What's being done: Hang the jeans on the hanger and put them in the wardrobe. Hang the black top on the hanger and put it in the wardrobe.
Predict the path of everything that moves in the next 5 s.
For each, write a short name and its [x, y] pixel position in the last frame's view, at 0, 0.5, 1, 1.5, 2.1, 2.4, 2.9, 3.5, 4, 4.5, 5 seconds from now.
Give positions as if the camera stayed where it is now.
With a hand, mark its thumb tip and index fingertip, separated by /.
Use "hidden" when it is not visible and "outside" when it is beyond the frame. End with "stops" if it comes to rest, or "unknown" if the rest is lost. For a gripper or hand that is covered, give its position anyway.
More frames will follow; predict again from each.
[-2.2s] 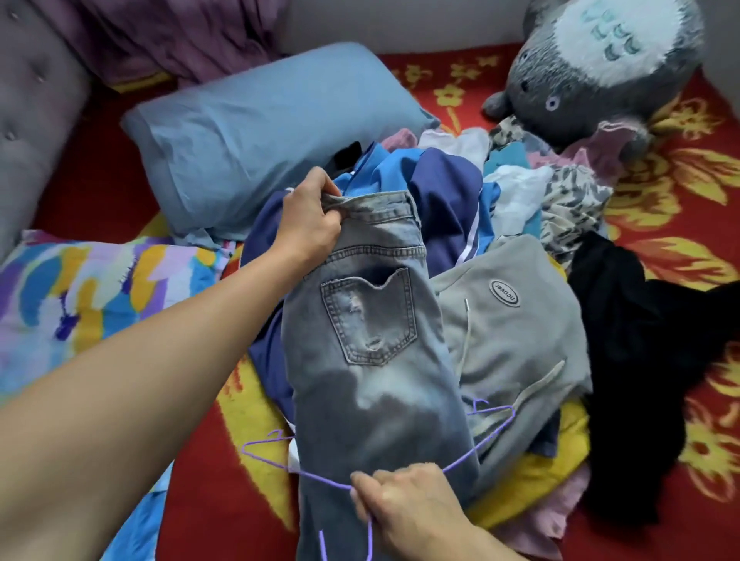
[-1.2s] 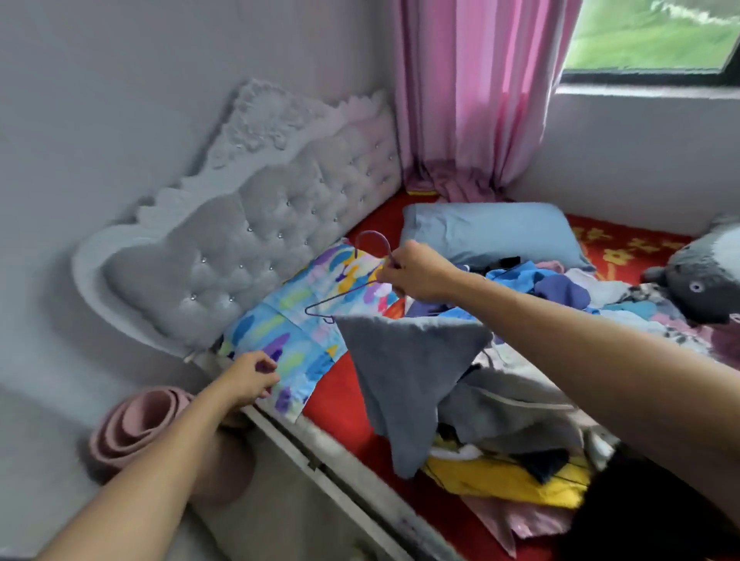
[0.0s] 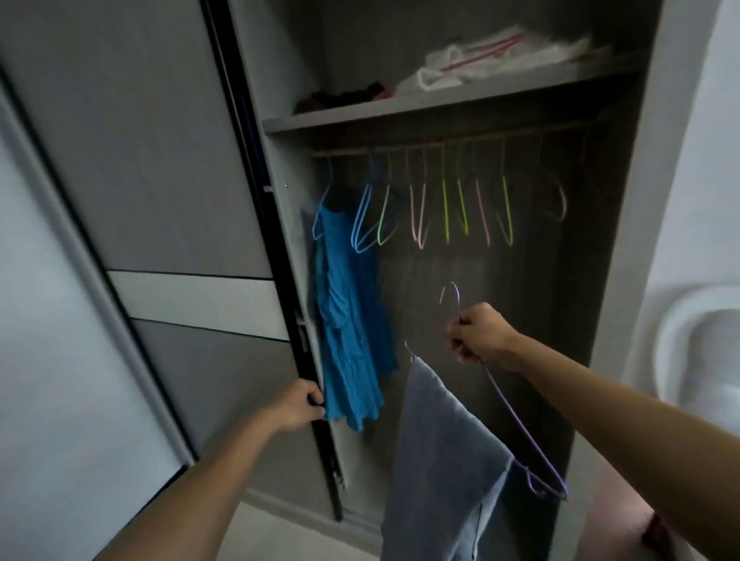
light blue jeans: [442, 474] [360, 315] [326, 253] [329, 237] [333, 233] [344, 239] [328, 232] [328, 232] hidden hidden hidden
purple wire hanger: [486, 372] [369, 259] [355, 199] [350, 193] [338, 183] [344, 181] [338, 173] [338, 173] hidden hidden hidden
blue wire hanger: [358, 217] [358, 217] [358, 217] [358, 217] [397, 196] [422, 196] [403, 187] [482, 280] outside hidden hidden
blue wire hanger: [368, 222] [368, 222] [368, 222] [368, 222] [389, 193] [405, 192] [353, 185] [353, 185] hidden hidden hidden
bunch of green and pink hangers: [437, 214] [437, 214] [437, 214] [437, 214] [456, 185] [469, 187] [451, 202] [451, 202] hidden hidden hidden
left hand: [316, 413]/[317, 409] [274, 291]/[273, 290] [302, 233]/[303, 232] [310, 206]/[312, 199] [346, 194]/[343, 189] [357, 195]/[352, 187] [359, 188]/[358, 184] [441, 243]/[444, 241] outside outside unknown
right hand: [454, 331]/[453, 341] [350, 228]/[349, 238] [348, 172]/[346, 175] [348, 177]/[346, 177] [412, 176]/[414, 170] [431, 179]/[432, 172] [419, 166]/[412, 151] [488, 260]/[507, 232] unknown

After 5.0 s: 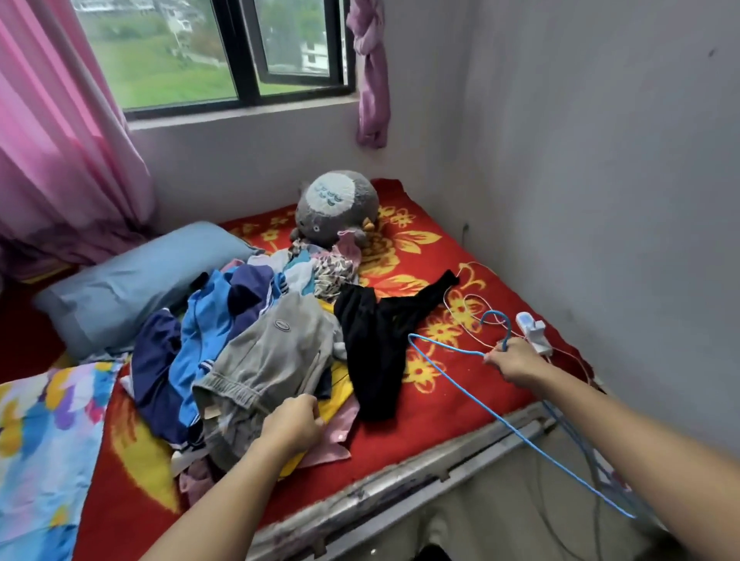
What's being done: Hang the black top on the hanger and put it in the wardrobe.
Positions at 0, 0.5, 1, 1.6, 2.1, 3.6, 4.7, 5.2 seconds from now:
blue wire hanger: [497, 387] [459, 348] [437, 363] [446, 418] stops
black long-sleeved top: [379, 341] [379, 341] [373, 329] [309, 328] [311, 348] [263, 380] [274, 470] [283, 424]
left hand: [321, 418]/[317, 421] [342, 367]/[341, 371] [368, 390]/[353, 386] [256, 318]/[263, 320] [277, 361]/[275, 360] [200, 350]/[201, 368] [151, 401]/[145, 404] [187, 388]/[190, 384]
right hand: [487, 364]/[499, 367] [443, 321]/[449, 321] [411, 369]/[399, 354] [299, 293]/[306, 302] [320, 327]/[330, 331] [256, 323]/[275, 318] [348, 341]/[352, 345] [330, 340]/[335, 334]

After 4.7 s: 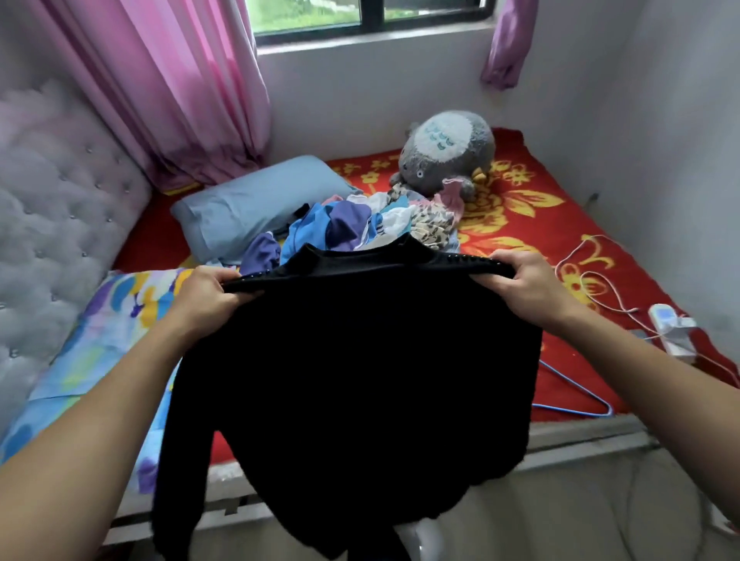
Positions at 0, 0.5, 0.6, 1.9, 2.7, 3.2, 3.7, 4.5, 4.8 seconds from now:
blue wire hanger: [572, 393] [572, 393] [572, 393] [474, 245] [461, 286] [441, 285] [435, 262] [394, 293] [399, 303]
black long-sleeved top: [364, 393] [367, 350] [368, 346] [380, 345] [377, 344] [378, 343] [371, 338] [368, 330] [364, 350]
left hand: [263, 294]/[257, 296] [287, 300]/[290, 296] [298, 300]/[299, 295] [327, 293]/[333, 294] [422, 318]/[426, 305] [337, 306]/[332, 294] [337, 283]/[326, 294] [350, 280]/[355, 278] [320, 305]/[318, 316]
right hand: [471, 275]/[479, 279] [430, 283]/[437, 277] [421, 288]/[428, 281] [445, 247]/[439, 239] [433, 258]/[431, 260] [417, 254]/[406, 244] [401, 234]/[401, 243] [372, 275]/[379, 282] [389, 249]/[391, 273]

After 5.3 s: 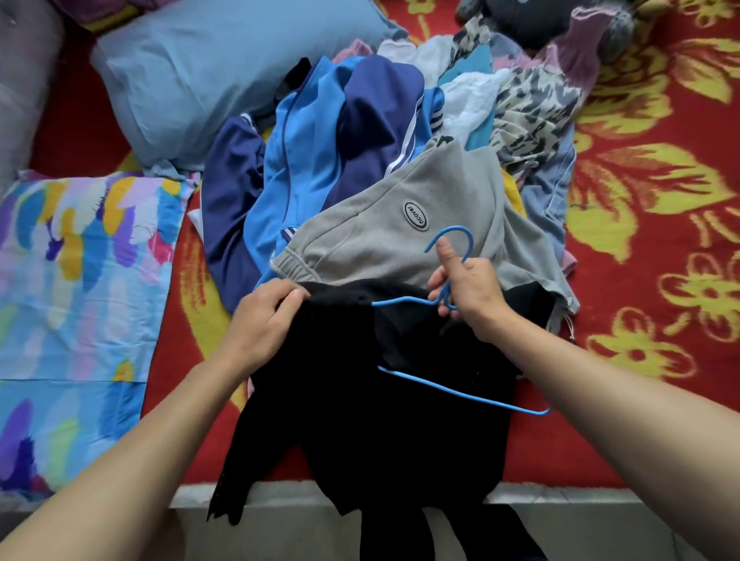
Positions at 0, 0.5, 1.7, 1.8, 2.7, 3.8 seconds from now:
blue wire hanger: [439, 324] [435, 312] [375, 285] [375, 288] [350, 311] [378, 282]
left hand: [303, 291]/[311, 298] [330, 313]/[314, 330] [347, 274]/[345, 287] [351, 276]/[345, 289] [340, 304]/[340, 315] [319, 309]/[322, 314]
right hand: [440, 237]/[433, 285] [438, 223]/[430, 279] [413, 334]/[427, 341] [399, 333]/[417, 335] [531, 327]/[524, 321] [426, 285]/[427, 272]

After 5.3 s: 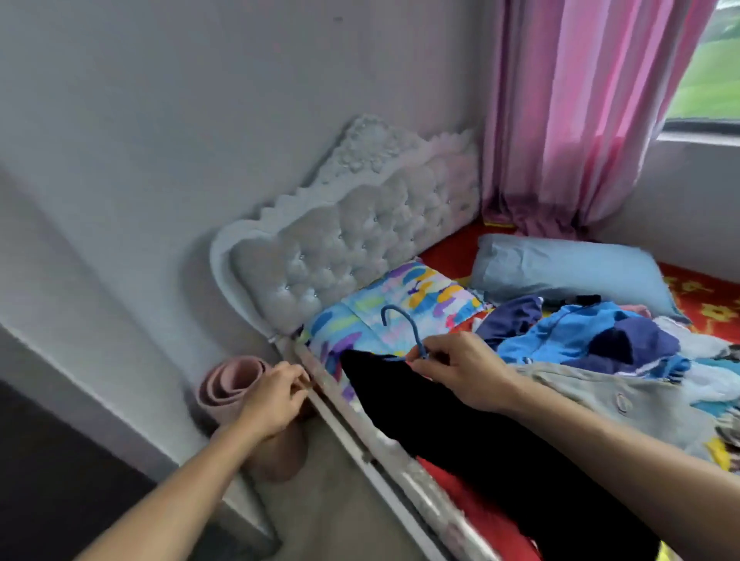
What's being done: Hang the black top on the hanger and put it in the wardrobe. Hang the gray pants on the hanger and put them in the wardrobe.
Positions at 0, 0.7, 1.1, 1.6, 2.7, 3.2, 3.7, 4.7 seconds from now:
blue wire hanger: [419, 347] outside outside outside outside outside hidden hidden
black long-sleeved top: [509, 463] outside outside outside outside outside outside hidden
left hand: [306, 391]/[308, 386] outside outside outside outside outside outside [323, 545]/[320, 528]
right hand: [412, 362]/[412, 365] outside outside outside outside outside outside outside

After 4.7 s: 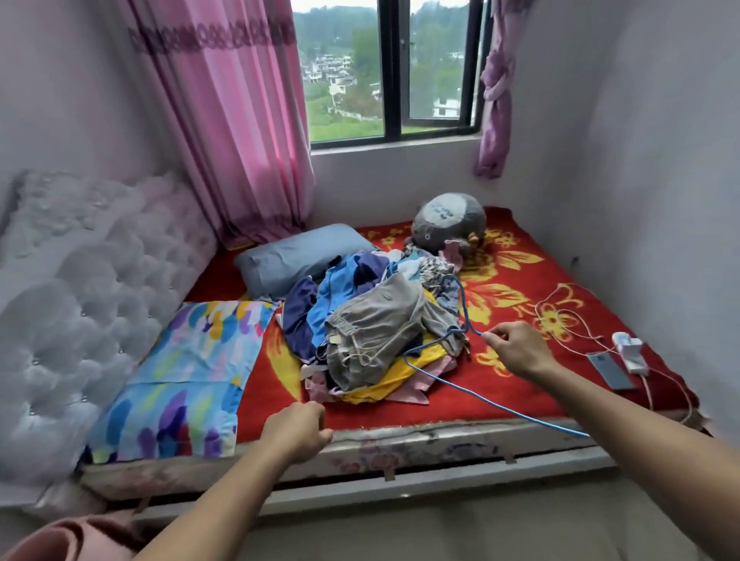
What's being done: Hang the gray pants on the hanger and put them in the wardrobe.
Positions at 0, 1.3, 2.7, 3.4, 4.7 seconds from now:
blue wire hanger: [480, 370] [491, 367] [510, 372] stops
gray sweatpants: [376, 330] [393, 304] [371, 306] [376, 245] [397, 318]
left hand: [335, 428]/[323, 430] [373, 329]/[371, 332] [313, 323]/[322, 320] [278, 136]/[276, 143] [358, 287]/[357, 287]
right hand: [481, 333]/[482, 346] [471, 345]/[472, 346] [425, 347]/[418, 343] [486, 125]/[477, 115] [447, 330]/[445, 325]

